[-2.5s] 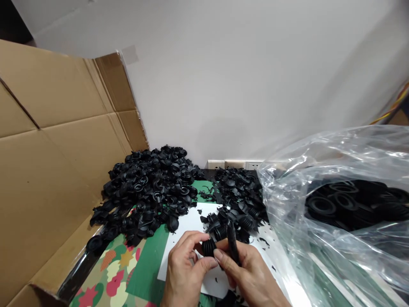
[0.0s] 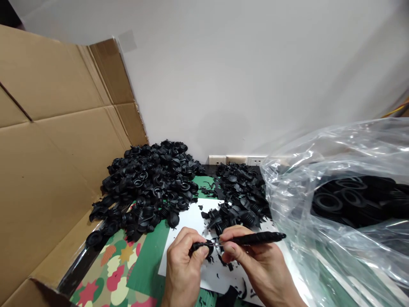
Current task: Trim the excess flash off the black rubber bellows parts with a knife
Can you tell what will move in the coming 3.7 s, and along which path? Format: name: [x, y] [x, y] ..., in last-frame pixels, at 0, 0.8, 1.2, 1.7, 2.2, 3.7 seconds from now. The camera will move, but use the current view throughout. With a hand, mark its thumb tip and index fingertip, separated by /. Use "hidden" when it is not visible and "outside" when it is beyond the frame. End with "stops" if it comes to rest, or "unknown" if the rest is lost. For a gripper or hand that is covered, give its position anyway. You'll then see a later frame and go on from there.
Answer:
black rubber bellows: [202, 248] [204, 251] [203, 248] [207, 245] stops
black-handled trimming knife: [251, 239] [270, 247] [239, 234] [233, 238] stops
left hand: [204, 246]/[209, 249] [208, 250]/[212, 256] [206, 245]/[208, 247] [210, 249]/[212, 240] [215, 251]/[211, 232] [211, 253]/[207, 235]
right hand: [226, 241]/[224, 241] [239, 234]/[235, 234] [223, 230]/[228, 248] [218, 242]/[222, 255] stops

